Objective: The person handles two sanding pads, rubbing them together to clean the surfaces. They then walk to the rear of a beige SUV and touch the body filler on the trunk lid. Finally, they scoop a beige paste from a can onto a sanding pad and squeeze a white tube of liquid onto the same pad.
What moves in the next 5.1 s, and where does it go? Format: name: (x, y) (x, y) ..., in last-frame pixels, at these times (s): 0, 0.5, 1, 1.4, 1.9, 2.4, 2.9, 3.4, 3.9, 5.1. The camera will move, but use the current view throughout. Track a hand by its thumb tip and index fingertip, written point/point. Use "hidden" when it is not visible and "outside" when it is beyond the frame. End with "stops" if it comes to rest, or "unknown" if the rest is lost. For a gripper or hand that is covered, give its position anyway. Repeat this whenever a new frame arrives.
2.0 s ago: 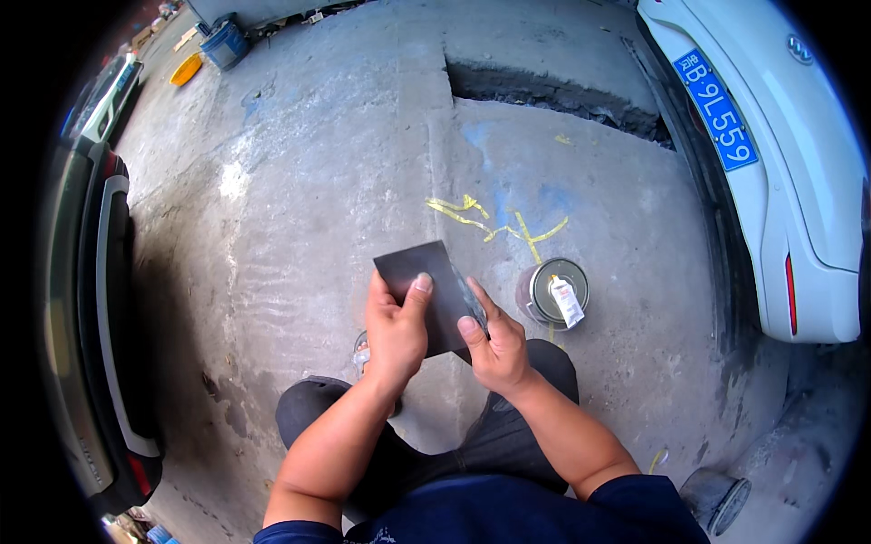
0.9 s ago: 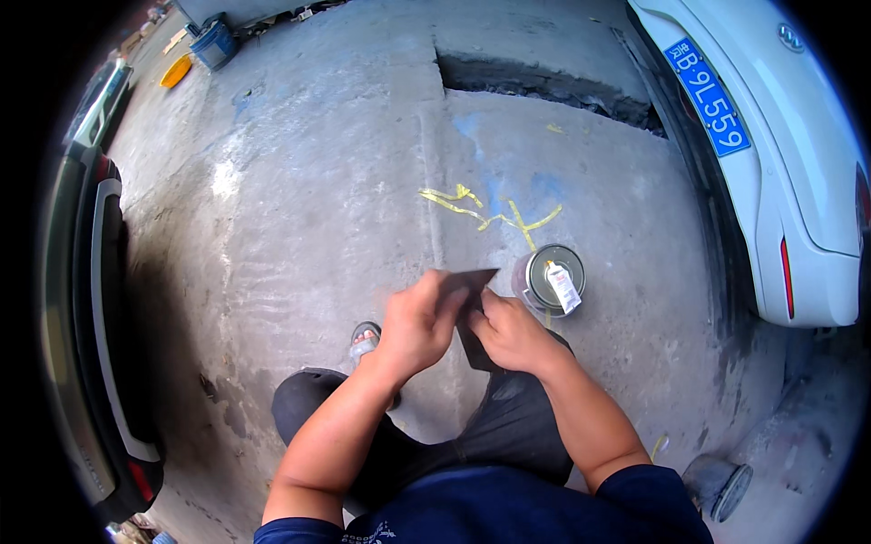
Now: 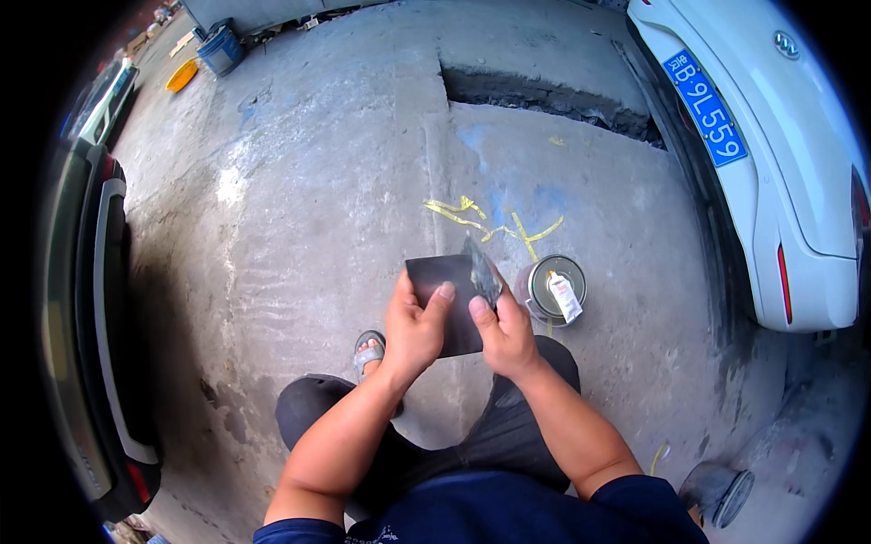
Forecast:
smooth gray metal scraper plate: (445, 299) (433, 283) (436, 282) (435, 281) (447, 279) (434, 280) (420, 306) (394, 290) (432, 340) (457, 331)
dark stained scraper plate: (483, 276) (483, 272) (477, 269) (476, 282) (476, 330) (522, 238) (507, 280) (501, 296) (498, 318) (458, 256)
left hand: (447, 284)/(442, 265) (431, 268)/(427, 252) (441, 269)/(436, 252) (440, 268)/(433, 249) (448, 272)/(444, 252) (435, 269)/(433, 251) (429, 261)/(432, 259) (405, 242)/(415, 258) (461, 294)/(459, 299) (447, 268)/(436, 281)
right hand: (477, 300)/(483, 260) (480, 294)/(483, 254) (471, 296)/(475, 255) (465, 301)/(468, 258) (471, 308)/(461, 277) (524, 214)/(511, 201) (508, 258)/(505, 236) (501, 282)/(502, 255) (492, 305)/(490, 280) (477, 296)/(477, 301)

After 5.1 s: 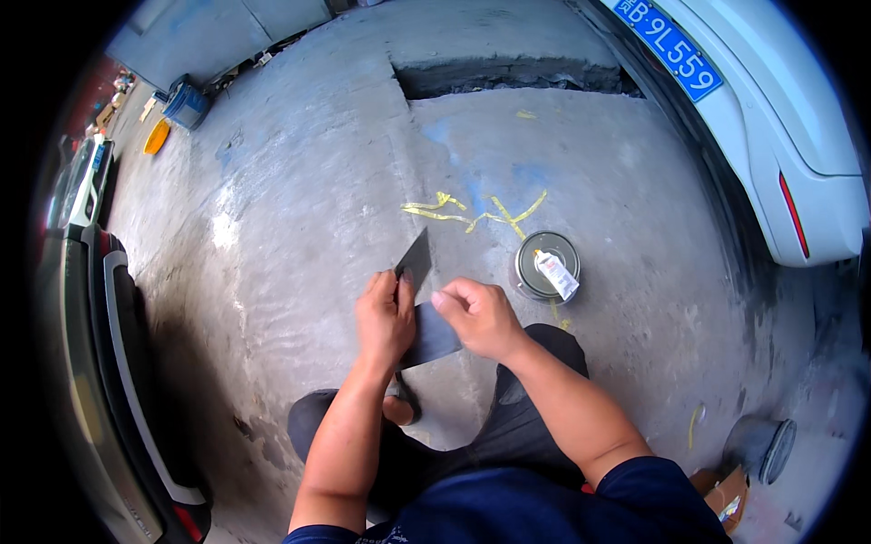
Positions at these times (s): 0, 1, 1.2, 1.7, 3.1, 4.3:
smooth gray metal scraper plate: (429, 336) (427, 318) (441, 312) (421, 281) (380, 298) (395, 282)
dark stained scraper plate: (415, 261) (406, 241) (426, 254) (412, 209) (428, 237) (435, 259)
white hardener tube: (555, 275) (555, 275) (555, 275) (555, 275) (556, 271) (585, 337)
left hand: (406, 276)/(399, 290) (399, 256)/(395, 261) (423, 255)/(425, 240) (398, 222)/(387, 241) (395, 213)/(387, 236) (409, 235)/(404, 259)
right hand: (437, 299)/(442, 302) (498, 287)/(500, 299) (463, 292)/(461, 277) (471, 248)/(463, 256) (562, 277)/(573, 259) (577, 292)/(578, 296)

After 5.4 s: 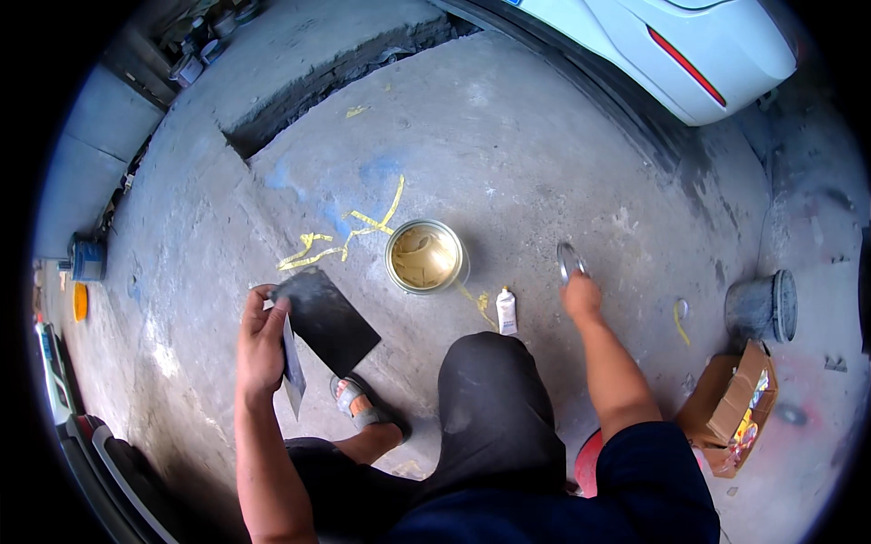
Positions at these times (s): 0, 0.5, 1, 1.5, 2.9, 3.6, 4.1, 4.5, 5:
smooth gray metal scraper plate: (293, 364) (285, 376) (281, 362) (292, 386) (400, 365) (402, 369) (395, 362) (373, 358) (372, 321)
dark stained scraper plate: (327, 320) (323, 305) (348, 322) (429, 245) (422, 264) (413, 268) (438, 266) (456, 257) (480, 258)
round metal can lid: (570, 262) (558, 306) stops
left hand: (281, 300)/(284, 296) (261, 295)/(271, 306) (272, 314)/(286, 330) (266, 331)/(271, 309) (394, 334)/(407, 295) (395, 337)/(406, 296) (389, 328)/(386, 302) (373, 318)/(361, 330) (361, 300)/(364, 293)
right hand: (568, 285)/(576, 279) (434, 319)/(409, 285) (394, 342)/(363, 336) (440, 244)/(431, 235) (430, 266)/(424, 260) (423, 270)/(414, 264) (454, 263)/(450, 253) (475, 264)/(474, 253) (510, 267)/(520, 263)

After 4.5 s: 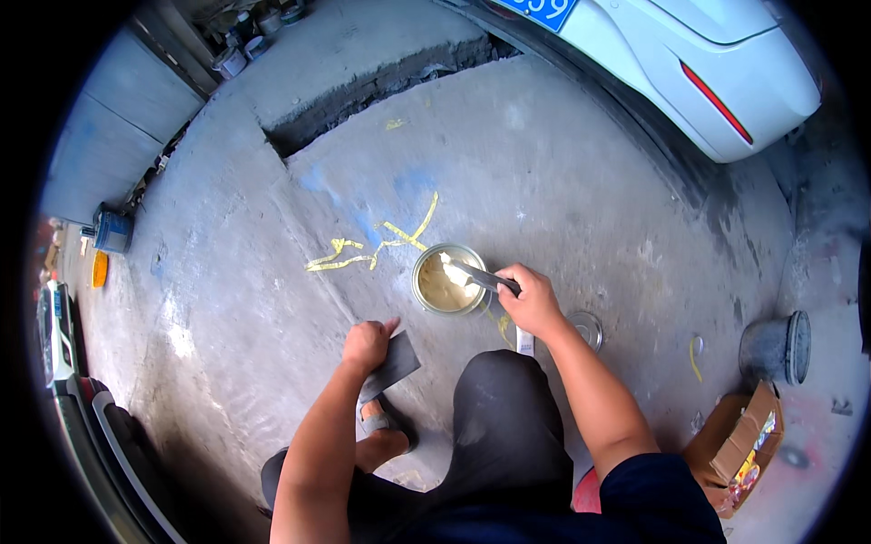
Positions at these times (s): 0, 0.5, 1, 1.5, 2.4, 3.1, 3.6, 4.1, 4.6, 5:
smooth gray metal scraper plate: (391, 366) (395, 330) (388, 323) (362, 346) (339, 281) (365, 263) (352, 294) (340, 275) (324, 279) (351, 290)
dark stained scraper plate: (483, 277) (507, 280) (464, 319) (436, 335) (516, 196) (422, 224) (429, 255) (412, 287) (400, 296) (445, 341)
left hand: (395, 327)/(382, 337) (387, 308)/(390, 302) (370, 337)/(382, 288) (343, 356)/(352, 302) (321, 314)/(316, 257) (341, 304)/(342, 268) (319, 309)/(322, 261) (331, 295)/(316, 266) (320, 299)/(303, 268) (335, 300)/(331, 269)
right hand: (501, 286)/(501, 275) (535, 292)/(545, 289) (536, 338)/(566, 340) (471, 338)/(441, 355) (523, 234)/(518, 201) (457, 242)/(447, 180) (463, 266)/(425, 233) (431, 320)/(409, 274) (409, 315)/(393, 276) (445, 323)/(435, 300)

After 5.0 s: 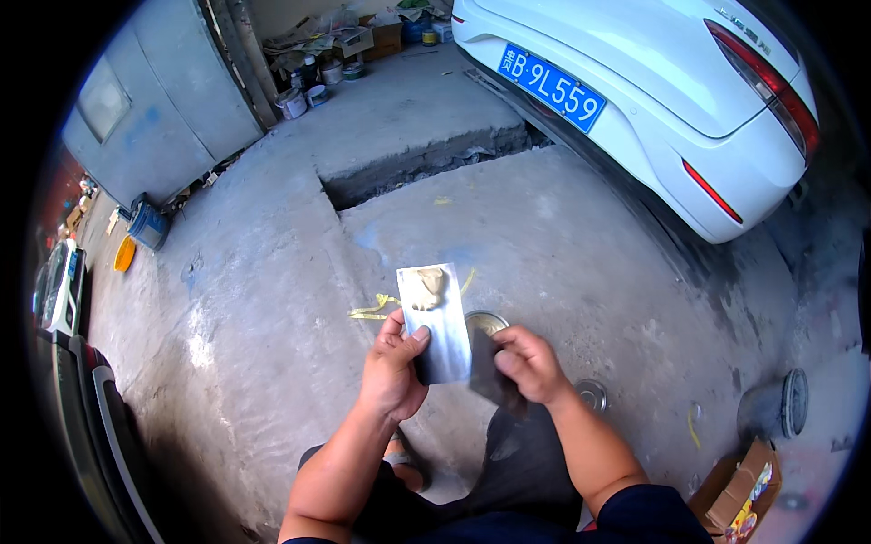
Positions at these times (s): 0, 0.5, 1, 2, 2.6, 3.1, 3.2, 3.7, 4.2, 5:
smooth gray metal scraper plate: (435, 324) (413, 305) (431, 305) (441, 343) (446, 347) (420, 314) (434, 321) (406, 310) (437, 328) (413, 345)
dark stained scraper plate: (495, 371) (497, 342) (490, 309) (497, 294) (508, 329) (511, 301) (495, 308) (460, 333) (480, 355) (424, 306)
left hand: (425, 329)/(421, 307) (405, 327)/(396, 284) (436, 340)/(456, 316) (420, 342)/(431, 317) (422, 344)/(433, 320) (408, 322)/(408, 301) (422, 328)/(419, 310) (397, 322)/(389, 299) (422, 332)/(424, 307) (390, 351)/(395, 324)
right hand: (499, 356)/(489, 342) (508, 339)/(511, 320) (510, 297)/(501, 271) (516, 314)/(507, 276) (520, 345)/(494, 321) (524, 316)/(524, 275) (507, 327)/(511, 284) (465, 350)/(457, 327) (479, 339)/(476, 331) (601, 385)/(599, 387)

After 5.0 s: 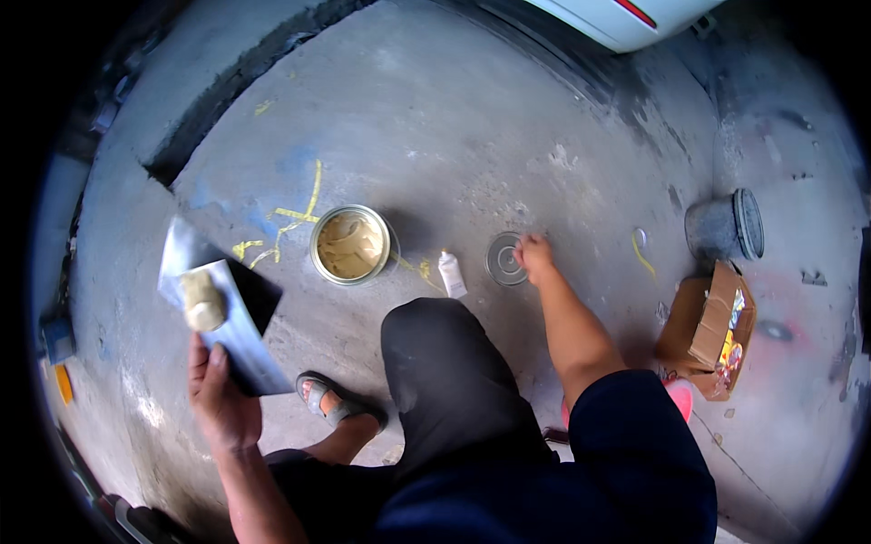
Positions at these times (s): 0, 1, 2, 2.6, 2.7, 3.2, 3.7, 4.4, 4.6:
smooth gray metal scraper plate: (238, 329) (196, 352) (186, 372) (212, 348) (217, 341) (232, 302) stops
dark stained scraper plate: (225, 272) (181, 305) (169, 328) (173, 302) (170, 296) (181, 261) stops
white hardener tube: (452, 275) (452, 275) (452, 273) (447, 240) (436, 226) (276, 306) (245, 341) (224, 336) (227, 334)
round metal can lid: (510, 258) (480, 201) (355, 246) stops
left hand: (215, 357)/(207, 316) (187, 378)/(174, 342) (178, 398)/(164, 362) (203, 366)/(193, 334) (209, 358)/(198, 327) (221, 319)/(211, 292) stops
right hand: (516, 236)/(515, 239) (485, 221)/(484, 209) (454, 259)/(465, 249) (450, 227)/(452, 222) (448, 211)/(441, 201) (286, 281)/(277, 252) (247, 300)/(239, 263) (236, 278)/(221, 267) (236, 272)/(227, 263)

